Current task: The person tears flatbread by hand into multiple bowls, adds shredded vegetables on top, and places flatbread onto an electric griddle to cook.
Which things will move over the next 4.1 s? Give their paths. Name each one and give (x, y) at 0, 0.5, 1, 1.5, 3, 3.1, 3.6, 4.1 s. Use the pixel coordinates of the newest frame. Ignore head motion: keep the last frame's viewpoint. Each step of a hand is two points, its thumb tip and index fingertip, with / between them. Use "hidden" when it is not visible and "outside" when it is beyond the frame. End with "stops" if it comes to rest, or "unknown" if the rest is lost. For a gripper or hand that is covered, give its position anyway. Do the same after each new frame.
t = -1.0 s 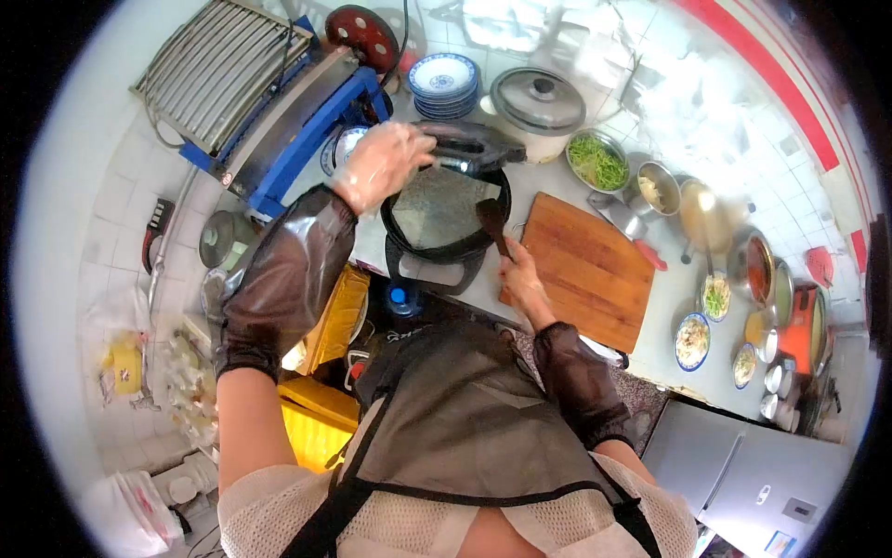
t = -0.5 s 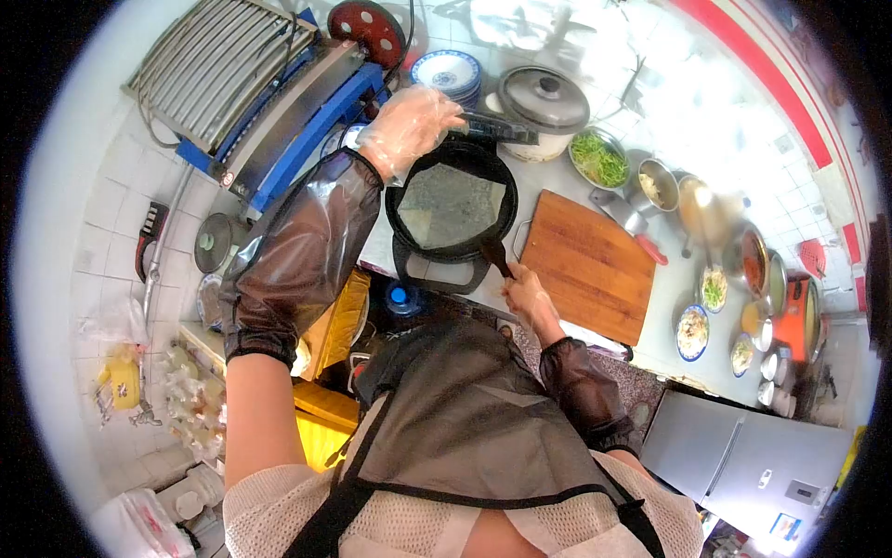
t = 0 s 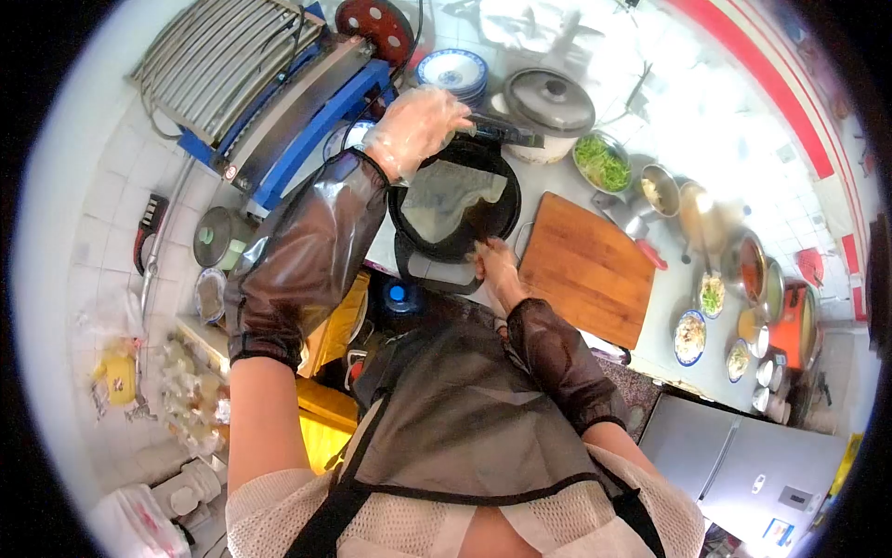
black electric griddle lid: (482, 131) (484, 123) (483, 111) (473, 91) stops
dark wooden spatula: (481, 234) (485, 251) (517, 230) (501, 246) (491, 252) (475, 252) (466, 249) (457, 246)
thin pale flatbread sheet: (450, 199) (456, 197) (456, 197) (456, 197) (429, 214) (427, 215) (440, 178) (425, 219)
left hand: (453, 121)/(462, 110) (463, 106)/(465, 97) (464, 79)/(467, 78) (461, 21)/(479, 18) (460, 234)/(456, 231) (458, 237)/(453, 234) (373, 255)/(367, 252) (378, 298)/(358, 279)
right hand: (481, 246)/(481, 245) (491, 263)/(488, 265) (520, 256)/(517, 255) (513, 271)/(511, 270) (503, 273)/(499, 271) (482, 264)/(479, 263) (451, 234)/(454, 217) (472, 275)/(467, 276)

